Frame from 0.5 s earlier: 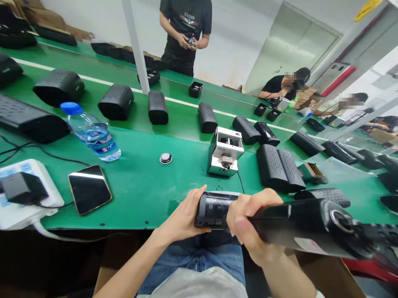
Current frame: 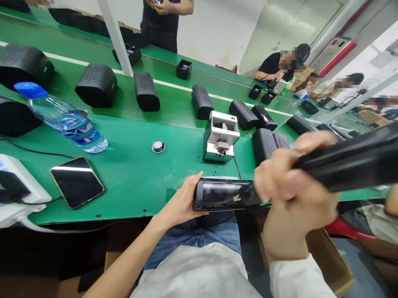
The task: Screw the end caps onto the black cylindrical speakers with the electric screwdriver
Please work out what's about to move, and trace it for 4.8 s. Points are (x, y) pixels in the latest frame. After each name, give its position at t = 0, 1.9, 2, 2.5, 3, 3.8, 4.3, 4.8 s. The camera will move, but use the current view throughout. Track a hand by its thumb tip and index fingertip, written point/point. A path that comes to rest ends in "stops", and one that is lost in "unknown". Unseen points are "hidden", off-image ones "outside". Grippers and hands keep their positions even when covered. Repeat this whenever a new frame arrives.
black electric screwdriver: (339, 166) (366, 214) (334, 203) (312, 194) (333, 177) (272, 94) (387, 209) outside
right hand: (273, 168)/(293, 152) (314, 190)/(346, 197) (294, 188)/(317, 193) (289, 186)/(308, 189) (351, 158)/(357, 174) (250, 85)/(255, 98) (381, 174)/outside (360, 197)/outside

